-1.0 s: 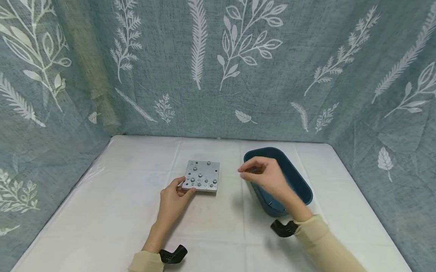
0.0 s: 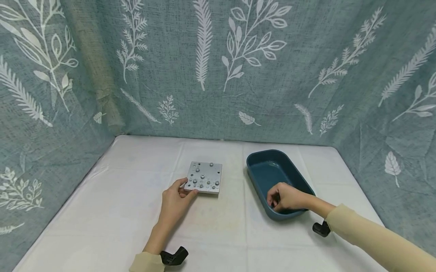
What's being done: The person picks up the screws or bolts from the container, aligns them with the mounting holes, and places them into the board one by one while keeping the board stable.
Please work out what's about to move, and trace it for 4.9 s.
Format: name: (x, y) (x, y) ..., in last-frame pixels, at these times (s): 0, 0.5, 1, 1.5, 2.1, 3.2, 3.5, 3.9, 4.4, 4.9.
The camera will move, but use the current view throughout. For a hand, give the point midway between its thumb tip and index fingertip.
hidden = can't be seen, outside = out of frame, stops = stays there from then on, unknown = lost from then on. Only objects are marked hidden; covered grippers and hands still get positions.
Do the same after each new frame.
small silver bolt: hidden (269, 201) (269, 188) (246, 177) (200, 178) (188, 182) (188, 181) (188, 181) stops
right hand: (262, 207) (259, 198) (258, 184) (237, 173) (195, 171) (182, 177) (181, 176) (181, 176) (181, 177) (191, 176)

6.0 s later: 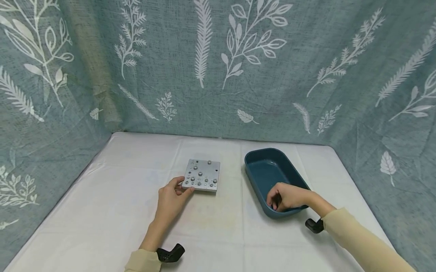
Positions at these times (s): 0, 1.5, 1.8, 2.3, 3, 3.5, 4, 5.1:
small silver bolt: hidden hidden hidden hidden (273, 201) (269, 195) (244, 182) (217, 167)
right hand: (263, 207) (268, 201) (270, 199) (271, 203) (264, 199) (257, 189) (237, 175) (209, 163)

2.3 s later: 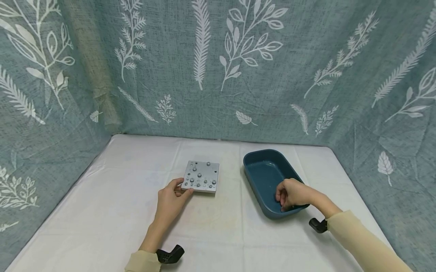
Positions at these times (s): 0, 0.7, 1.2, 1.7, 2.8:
small silver bolt: hidden (272, 202) (268, 195) (243, 182) (216, 168)
right hand: (270, 204) (263, 199) (256, 189) (235, 176) (208, 164)

